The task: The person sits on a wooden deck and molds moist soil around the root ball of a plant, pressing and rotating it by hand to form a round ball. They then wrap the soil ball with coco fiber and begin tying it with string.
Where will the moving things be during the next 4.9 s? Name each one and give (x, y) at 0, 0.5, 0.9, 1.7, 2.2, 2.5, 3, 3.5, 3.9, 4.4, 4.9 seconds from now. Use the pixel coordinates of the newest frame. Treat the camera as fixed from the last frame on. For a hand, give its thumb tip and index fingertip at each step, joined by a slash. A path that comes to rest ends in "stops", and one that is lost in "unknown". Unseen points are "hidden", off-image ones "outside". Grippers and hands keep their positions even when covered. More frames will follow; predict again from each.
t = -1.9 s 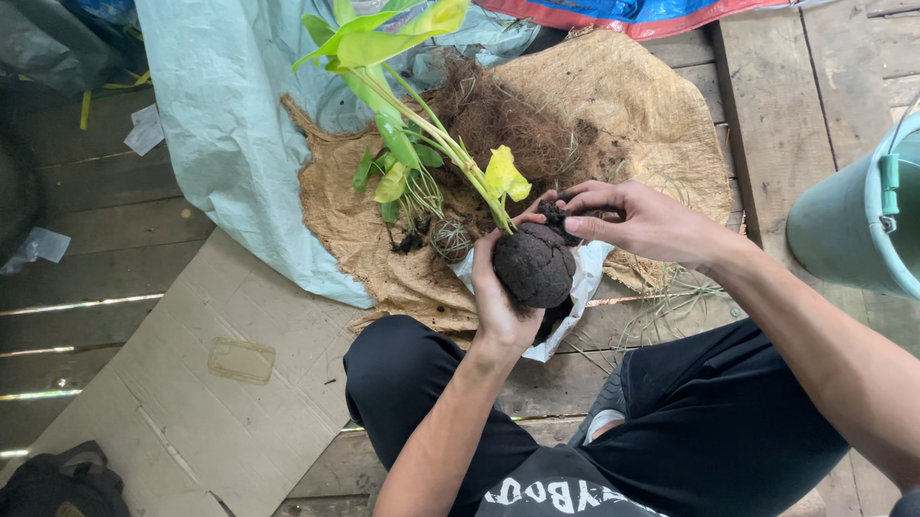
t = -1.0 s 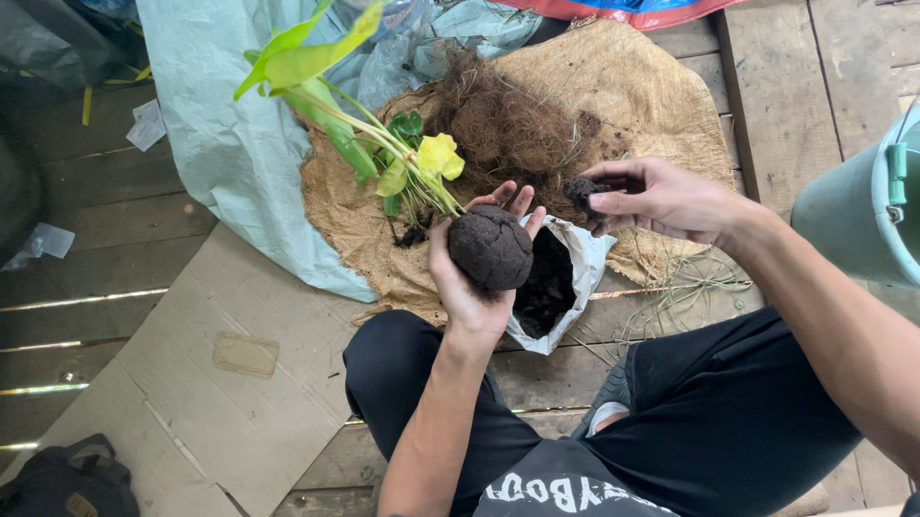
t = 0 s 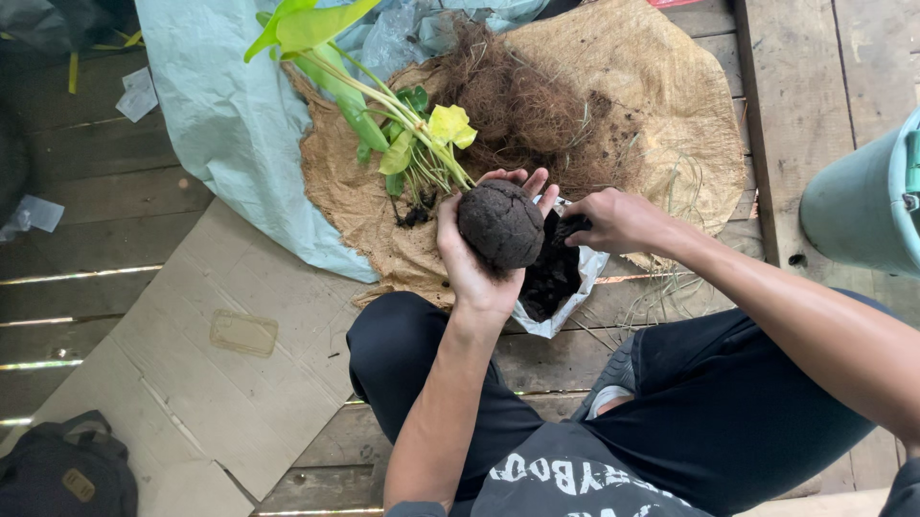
leafy plant with soil ball: (500, 224) (507, 215) (500, 215) (509, 218) (527, 236) (547, 240) (566, 233) (542, 235) (550, 242) (545, 241) (544, 258)
small clump of dark soil: (571, 228) hidden hidden (578, 216) (598, 187) (587, 222) (606, 218) hidden hidden hidden hidden
left hand: (457, 192)/(503, 175) (464, 183)/(510, 164) (456, 185)/(502, 167) (467, 186)/(512, 169) (492, 195)/(536, 185) (514, 199)/(558, 192) (529, 195)/(574, 186) (501, 201)/(543, 195) (518, 204)/(558, 199) (509, 201)/(552, 197) (510, 216)/(556, 220)
right hand: (572, 245)/(566, 228) (567, 247)/(559, 228) (540, 265)/(539, 245) (554, 235)/(548, 221) (603, 217)/(596, 162) (597, 244)/(583, 205) (614, 240)/(616, 200) (582, 262)/(578, 218) (583, 250)/(583, 222) (600, 237)/(596, 198) (598, 264)/(587, 185)

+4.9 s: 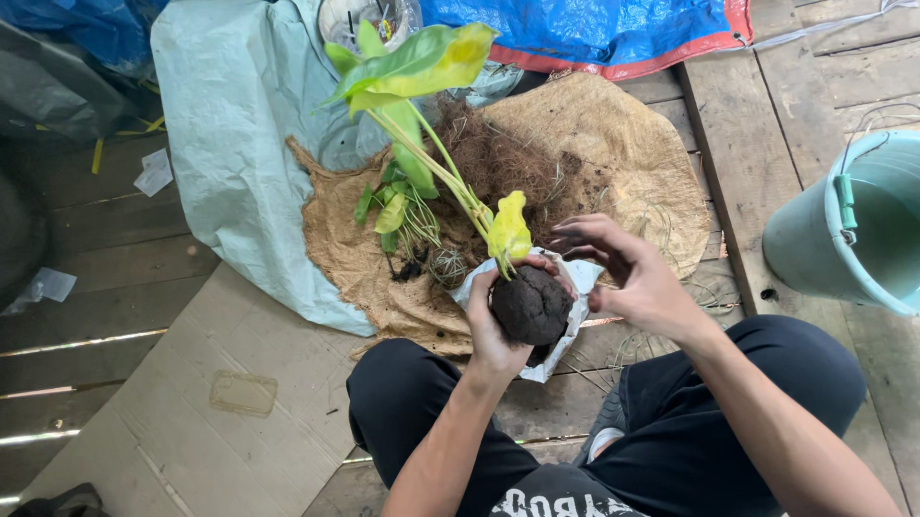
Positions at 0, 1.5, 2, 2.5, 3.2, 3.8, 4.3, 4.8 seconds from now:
leafy plant with soil ball: (529, 303) (544, 308) (555, 313) (557, 313) (555, 309) (536, 300) (517, 281) (526, 283)
left hand: (495, 266)/(537, 267) (511, 264)/(554, 268) (528, 267)/(570, 275) (530, 265)/(572, 277) (526, 265)/(566, 271) (505, 258)/(545, 261) (473, 257)/(507, 242) (486, 255)/(519, 244)
right hand: (577, 305)/(561, 235) (598, 282)/(589, 255) (611, 288)/(598, 272) (604, 275)/(604, 254) (599, 287)/(596, 271) (648, 220)/(650, 201) (563, 310)/(548, 251) (554, 333)/(549, 255)

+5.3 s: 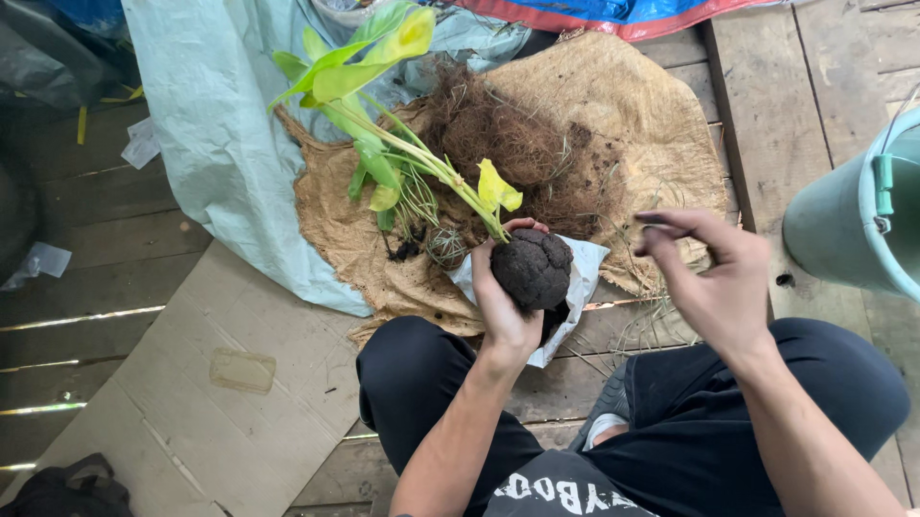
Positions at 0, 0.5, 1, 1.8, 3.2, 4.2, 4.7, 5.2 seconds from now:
leafy plant with soil ball: (530, 267) (540, 265) (538, 270) (524, 277) (512, 276) (538, 259) (545, 265) (607, 239)
left hand: (491, 236)/(526, 228) (495, 231)/(531, 224) (494, 237)/(530, 228) (481, 249)/(516, 237) (464, 254)/(500, 237) (495, 231)/(512, 200) (480, 238)/(507, 188) (582, 246)/(579, 187)
right hand: (651, 241)/(644, 222) (588, 279)/(594, 259) (578, 293)/(563, 239) (554, 320)/(546, 251) (538, 334)/(528, 254) (569, 204)/(523, 193) (582, 212)/(543, 217) (649, 198)/(606, 199)

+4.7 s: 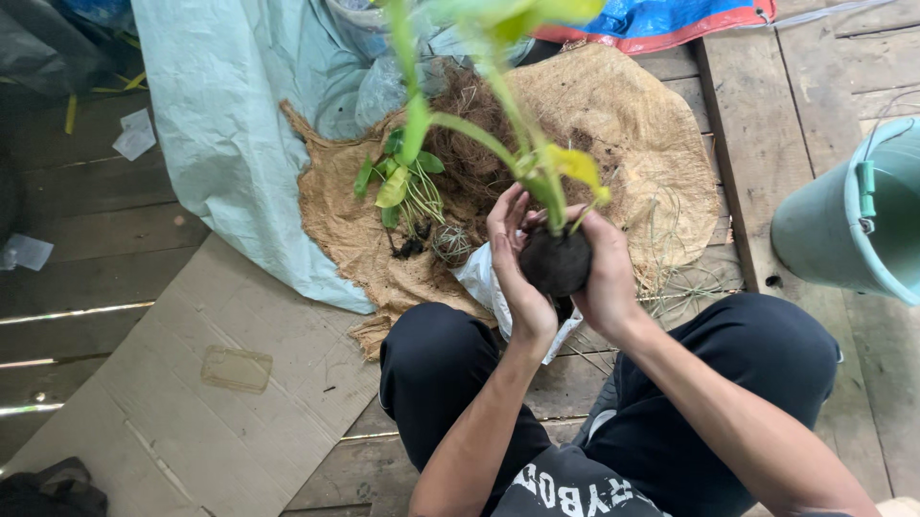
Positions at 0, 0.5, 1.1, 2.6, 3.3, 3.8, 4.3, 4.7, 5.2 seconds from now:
leafy plant with soil ball: (555, 260) (614, 236) (631, 235) (634, 238) (601, 246) (533, 279) (461, 280) (461, 285) (473, 287)
left hand: (495, 231)/(519, 185) (597, 239)/(591, 184) (572, 232)/(565, 171) (658, 290)/(626, 205) (557, 225)/(556, 178) (460, 247)/(520, 211) (397, 264)/(450, 246) (398, 269)/(449, 253) (410, 269)/(462, 254)
right hand: (590, 210)/(552, 214) (651, 199)/(610, 200) (679, 193)/(626, 188) (670, 192)/(617, 194) (636, 198)/(591, 200) (572, 226)/(533, 187) (539, 207)/(557, 190) (540, 295)/(530, 290) (546, 192)/(559, 170)

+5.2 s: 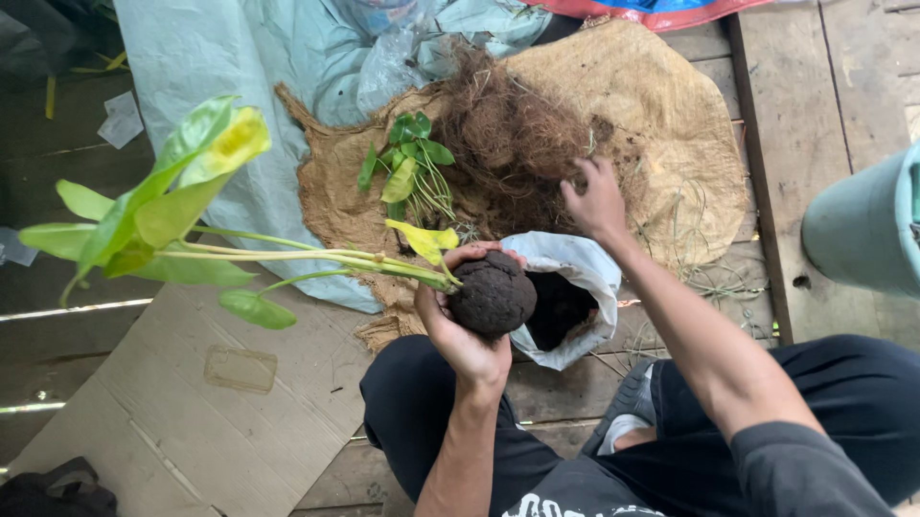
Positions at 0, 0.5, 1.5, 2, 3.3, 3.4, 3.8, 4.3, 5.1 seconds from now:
leafy plant with soil ball: (490, 294) (509, 288) (499, 270) (522, 245) (592, 73) (589, 83) (596, 88) (587, 98) (545, 100)
bunch of brown coco fiber: (523, 129) (509, 127) (515, 140) (583, 111) (640, 127) (635, 131) (624, 128) (638, 118) (619, 104)
left hand: (422, 275)/(478, 260) (450, 262)/(505, 254) (438, 248)/(491, 234) (445, 222)/(514, 190) (622, 84)/(584, 38) (621, 90)/(575, 48) (574, 159)/(480, 44) (602, 165)/(518, 46) (578, 125)/(564, 87)
right hand: (559, 180)/(573, 157) (551, 137)/(556, 129) (548, 167)/(530, 148) (607, 92)/(591, 100) (634, 58)/(574, 51) (626, 68)/(570, 61) (646, 64)/(586, 59) (623, 70)/(560, 72) (623, 97)/(627, 47)

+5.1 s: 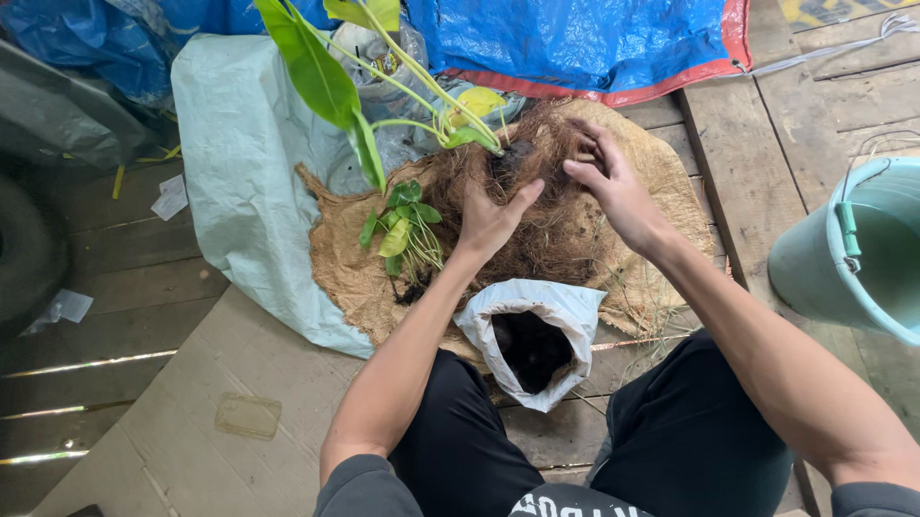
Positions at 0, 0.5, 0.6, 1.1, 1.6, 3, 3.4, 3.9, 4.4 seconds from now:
leafy plant with soil ball: (513, 167) (528, 174) (528, 175) (529, 170) (533, 172) (546, 176) (538, 188) (525, 192) (492, 199)
bunch of brown coco fiber: (532, 165) (531, 170) (531, 170) (526, 170) (526, 172) (545, 182) (538, 192) (525, 196) (493, 202)
left hand: (541, 185)/(531, 155) (543, 181)/(530, 147) (543, 185)/(530, 149) (535, 174)/(533, 149) (535, 175)/(520, 141) (510, 158)/(502, 124) (495, 154)/(530, 138) (492, 163)/(514, 156) (447, 176)/(480, 157)
right hand: (574, 161)/(580, 121) (556, 174)/(557, 136) (556, 172)/(566, 136) (543, 181)/(555, 106) (549, 179)/(549, 139) (569, 156)/(556, 144) (560, 167)/(545, 153) (538, 172)/(537, 152) (509, 228)/(508, 170)

